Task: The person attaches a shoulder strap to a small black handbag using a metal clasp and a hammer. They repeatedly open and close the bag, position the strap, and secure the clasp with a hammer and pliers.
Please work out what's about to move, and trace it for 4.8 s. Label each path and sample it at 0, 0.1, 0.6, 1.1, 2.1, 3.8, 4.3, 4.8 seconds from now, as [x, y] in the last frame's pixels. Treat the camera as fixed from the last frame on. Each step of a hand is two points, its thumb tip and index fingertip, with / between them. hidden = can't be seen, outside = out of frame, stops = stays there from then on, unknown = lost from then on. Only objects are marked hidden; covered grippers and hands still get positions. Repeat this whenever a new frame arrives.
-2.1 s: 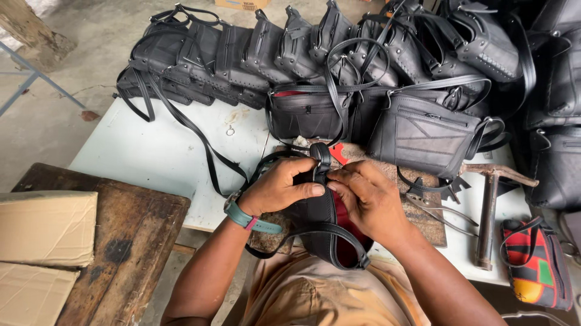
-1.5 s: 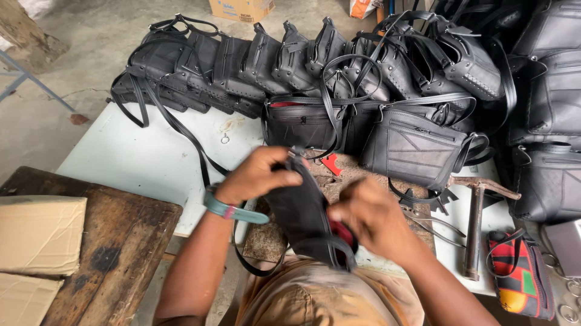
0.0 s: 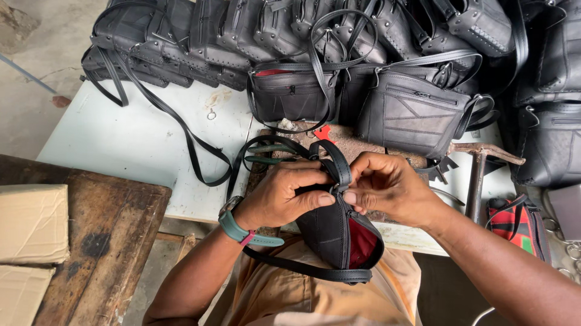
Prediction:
black patchwork handbag with shoulder strap: [338, 231] [340, 235] [333, 220] [321, 203] [322, 187] hidden hidden outside
left hand: [334, 202]/[333, 188] [333, 208]/[331, 193] [321, 183]/[325, 167] [311, 171]/[318, 153] [306, 146]/[310, 141] [283, 126]/[262, 93] [281, 145]/[258, 106] [275, 117]/[275, 114]
right hand: [349, 201]/[350, 186] [350, 206]/[353, 191] [355, 196]/[356, 165] [339, 188]/[342, 171] [332, 152]/[335, 149] unknown

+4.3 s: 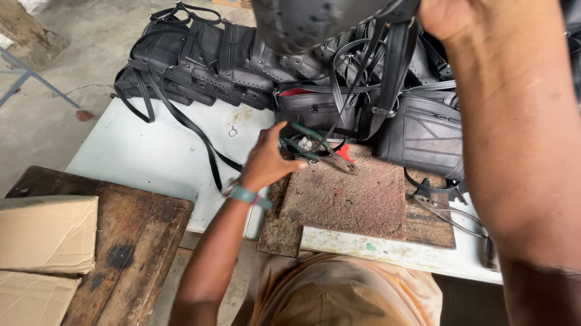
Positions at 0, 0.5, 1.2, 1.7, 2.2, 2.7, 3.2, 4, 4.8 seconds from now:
black patchwork handbag with shoulder strap: hidden [384, 28] [427, 43] [430, 62] [432, 75] [438, 84] stops
small black handbag with red lining: [313, 109] [313, 109] [318, 113] [310, 125] [314, 129] [302, 118] stops
black leather tag: hidden hidden hidden hidden hidden hidden hidden [350, 161] [365, 204]
left hand: [300, 163]/[279, 126] [294, 136]/[294, 133] [239, 114]/[243, 103] [254, 88]/[250, 79] [293, 134]/[287, 110] [292, 85]/[279, 90] [258, 155]/[253, 151] [346, 168]/[346, 164] [268, 174]/[265, 166]

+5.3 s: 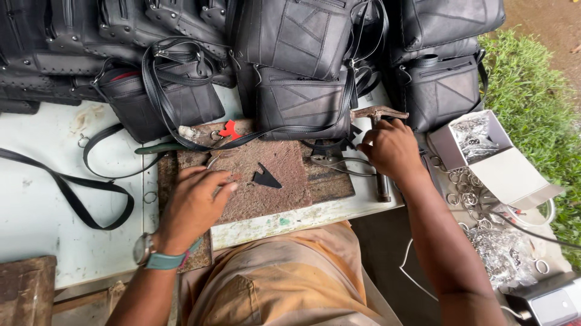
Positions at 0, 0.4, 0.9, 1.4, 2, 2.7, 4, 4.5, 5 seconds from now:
metal hammer: [379, 140] [379, 140] [377, 140] [394, 130] [439, 116] [358, 118] [405, 114] [380, 106] [378, 120]
black leather tag: [266, 177] [270, 180] [276, 184] [262, 178] stops
thin metal hole punch: hidden [368, 138] [318, 151] [265, 165] [266, 168] [272, 168] [266, 163] [290, 155] [316, 147]
left hand: [232, 186]/[227, 174] [294, 187]/[295, 172] [283, 172]/[283, 168] [274, 171]/[267, 166] [277, 178]/[274, 173] [280, 180]/[276, 173] [278, 168]/[269, 170] [375, 142]/[378, 138] [310, 152]/[314, 133]
right hand: [361, 148]/[368, 148] [375, 152]/[383, 147] [356, 155]/[374, 136] [389, 146]/[397, 122] [411, 132]/[423, 132] [339, 126]/[351, 118] [401, 139]/[413, 106] [384, 129]/[386, 108] [370, 159]/[367, 143]

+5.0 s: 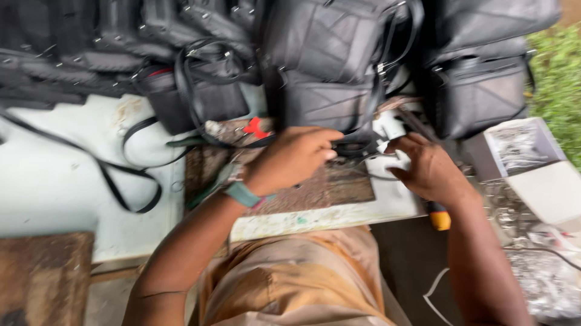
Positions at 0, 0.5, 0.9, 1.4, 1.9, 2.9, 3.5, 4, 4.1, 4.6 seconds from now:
green-handled pliers: [209, 168] [210, 160] [192, 150] [177, 154] [160, 155] stops
steel slip-joint pliers: [372, 168] [359, 163] [360, 155] [292, 184] [299, 194] [303, 190] [330, 187] [323, 195] [325, 196] [333, 190]
thin metal hole punch: [352, 149] [384, 141] stops
metal key ring with chain: [176, 186] [176, 186] [176, 186] [176, 186] [169, 180] [202, 204] stops
metal key ring with chain: [239, 130] [239, 130] [239, 130] [239, 130] [239, 130] [239, 130] [233, 128] [244, 153] [247, 158] hidden
left hand: [332, 155]/[338, 137] [216, 198]/[207, 174] [189, 166]/[185, 151] [162, 171]/[159, 160] [176, 172]/[177, 162] [243, 174]/[246, 161] [232, 124]/[236, 124] [241, 160]/[237, 157] [243, 162]/[239, 160] [236, 193]/[238, 182]
right hand: [396, 166]/[393, 148] [386, 169]/[377, 154] [367, 163]/[365, 149] [312, 185]/[289, 164] [316, 191]/[300, 171] [322, 191]/[302, 169] [342, 190]/[328, 169] [336, 200]/[325, 177] [336, 203]/[328, 180] [337, 201]/[346, 205]

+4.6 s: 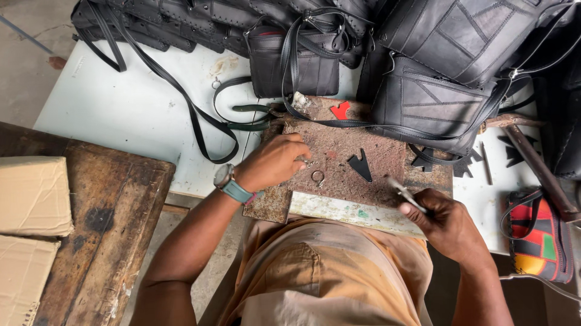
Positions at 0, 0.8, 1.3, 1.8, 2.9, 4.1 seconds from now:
steel slip-joint pliers: [407, 196] [414, 176] [418, 154] [422, 142] [444, 147] [413, 170]
black leather tag: [360, 166] [361, 167] [367, 173] [369, 172] [371, 174] [366, 179]
left hand: [305, 170]/[309, 160] [353, 152]/[358, 153] [370, 160]/[376, 157] [369, 156]/[377, 158] [377, 161]/[381, 158] [365, 162]/[375, 169]
right hand: [406, 208]/[414, 215] [400, 192]/[405, 204] [382, 178]/[386, 171] [379, 163]/[384, 158] [407, 175]/[400, 168] [442, 174]/[436, 163]

